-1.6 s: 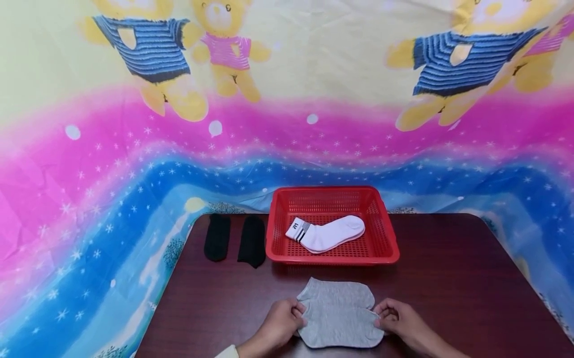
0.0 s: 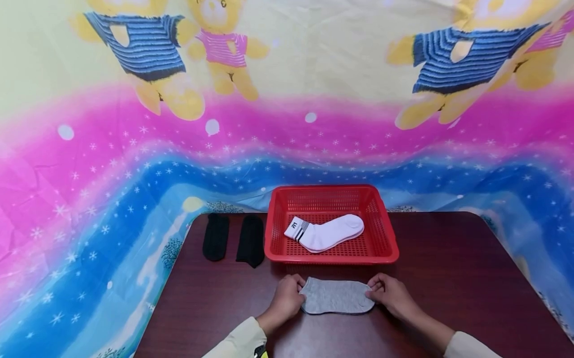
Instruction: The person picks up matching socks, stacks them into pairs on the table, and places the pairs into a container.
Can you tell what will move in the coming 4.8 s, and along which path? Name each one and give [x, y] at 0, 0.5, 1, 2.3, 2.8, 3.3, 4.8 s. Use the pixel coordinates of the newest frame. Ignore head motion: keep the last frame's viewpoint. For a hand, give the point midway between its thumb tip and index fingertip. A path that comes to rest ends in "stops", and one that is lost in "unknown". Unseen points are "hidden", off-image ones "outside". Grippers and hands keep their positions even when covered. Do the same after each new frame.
gray ankle sock: [337, 296] [338, 296] [338, 298] [332, 265] [329, 239] [327, 229] [330, 234]
left hand: [305, 294] [306, 294] [304, 299] [307, 260] [303, 236] [302, 228] [308, 239]
right hand: [371, 293] [367, 290] [365, 296] [364, 263] [360, 232] [354, 220] [363, 228]

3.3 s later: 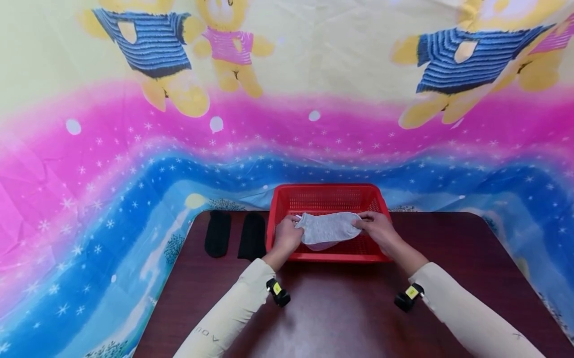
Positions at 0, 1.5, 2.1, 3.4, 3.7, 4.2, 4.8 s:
black ankle sock: [253, 237] [253, 237] [253, 237] [253, 235] [254, 236] [257, 251] [272, 274]
left hand: [304, 226] [310, 237] [286, 274] [259, 259] [259, 262] [273, 275] [302, 289]
right hand: [356, 219] [365, 226] [379, 257] [387, 260] stops

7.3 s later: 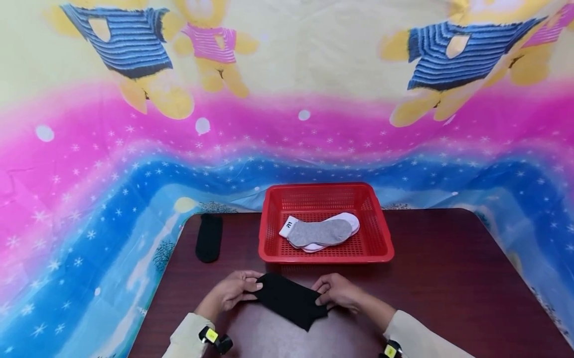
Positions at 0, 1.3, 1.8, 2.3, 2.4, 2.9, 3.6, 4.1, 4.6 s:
black ankle sock: [291, 300] [327, 303] [326, 303] [328, 303] [327, 303] [327, 302] [331, 304] [334, 300] [334, 295]
left hand: [268, 284] [297, 307] [294, 301] [301, 310] [302, 309] [303, 312] [309, 306] [315, 297] [310, 289]
right hand: [318, 300] [355, 289] [353, 296] [351, 322] [350, 320] [351, 314] [355, 307] [359, 298] [363, 289]

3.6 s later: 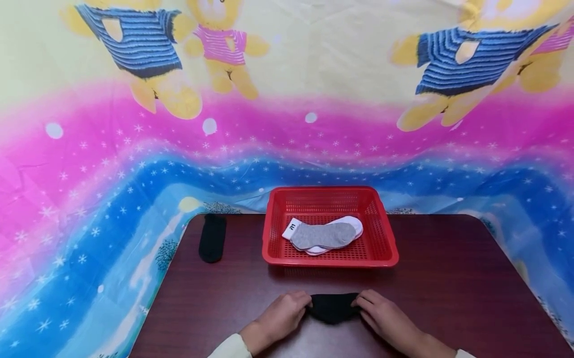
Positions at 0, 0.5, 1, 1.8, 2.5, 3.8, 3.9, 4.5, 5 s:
black ankle sock: [334, 307] [337, 304] [337, 298] [341, 300] [340, 303] [352, 304] [355, 302] [345, 291] [335, 289]
left hand: [312, 309] [319, 301] [313, 292] [311, 297] [310, 301] [336, 302] [340, 302] [350, 299] [344, 299]
right hand: [358, 311] [363, 302] [367, 293] [366, 286] [364, 292] [376, 296] [375, 292] [356, 283] [341, 283]

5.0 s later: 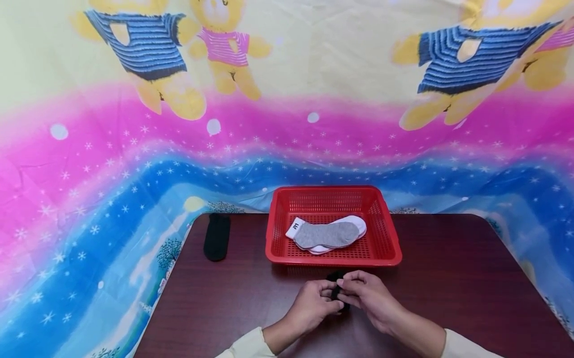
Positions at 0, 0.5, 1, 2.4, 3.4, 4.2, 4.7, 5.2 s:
black ankle sock: [337, 287] [334, 293] [346, 300] [329, 291] stops
left hand: [347, 298] [334, 291] [349, 299] [303, 289] [300, 288] [254, 263] [231, 252] [227, 250]
right hand: [344, 282] [355, 287] [354, 290] [364, 282] [360, 287] [368, 283] [376, 257] [378, 265]

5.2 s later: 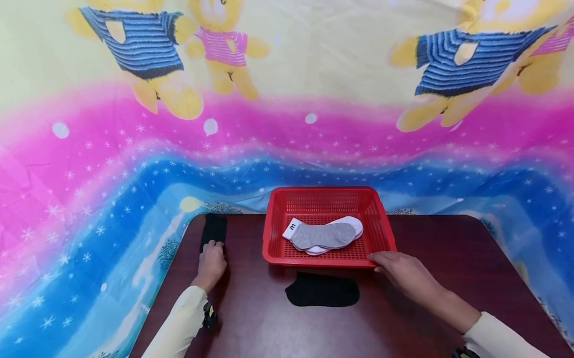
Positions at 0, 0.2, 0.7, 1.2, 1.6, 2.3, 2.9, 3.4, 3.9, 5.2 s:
black ankle sock: [213, 236] [214, 235] [212, 242] [219, 265] [233, 289] [250, 303] [252, 304] [252, 306] [253, 302] [321, 328]
left hand: [223, 251] [222, 253] [224, 258] [243, 279] [268, 302] [236, 274] [234, 283] [231, 286] [237, 287] [291, 322]
right hand: [375, 266] [374, 266] [374, 266] [374, 266] [374, 266] [303, 297] [272, 305] [274, 308] [274, 306] [355, 322]

